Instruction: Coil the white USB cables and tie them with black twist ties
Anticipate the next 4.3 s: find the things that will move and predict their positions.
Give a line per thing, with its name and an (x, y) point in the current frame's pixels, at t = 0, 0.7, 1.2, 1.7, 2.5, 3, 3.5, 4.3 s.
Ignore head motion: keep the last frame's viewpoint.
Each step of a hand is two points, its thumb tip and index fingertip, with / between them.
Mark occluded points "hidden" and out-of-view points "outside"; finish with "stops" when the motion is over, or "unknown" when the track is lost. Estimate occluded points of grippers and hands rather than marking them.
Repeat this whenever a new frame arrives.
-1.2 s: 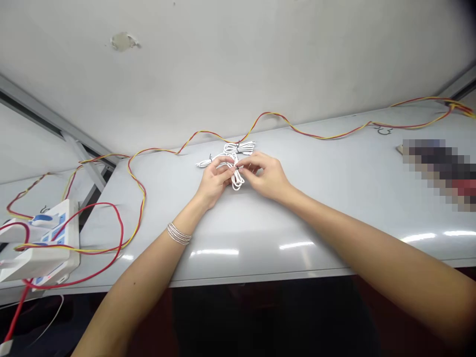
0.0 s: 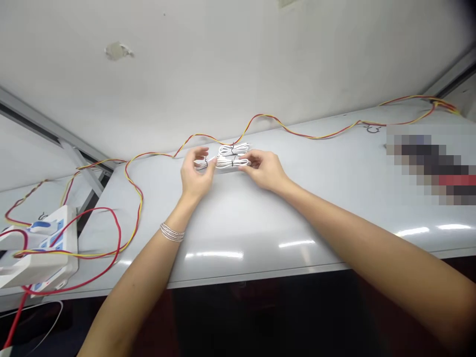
coiled white USB cable: (204, 163) (208, 156) (218, 164) (221, 162) (233, 167) hidden hidden (227, 165)
left hand: (216, 162)/(208, 151) (209, 162)/(208, 156) (219, 158)/(215, 158) (228, 166)/(223, 158) (232, 174)/(237, 172) unknown
right hand: (240, 167)/(238, 162) (249, 163)/(245, 156) (232, 169)/(234, 158) (230, 173)/(237, 172) (230, 170)/(234, 160) unknown

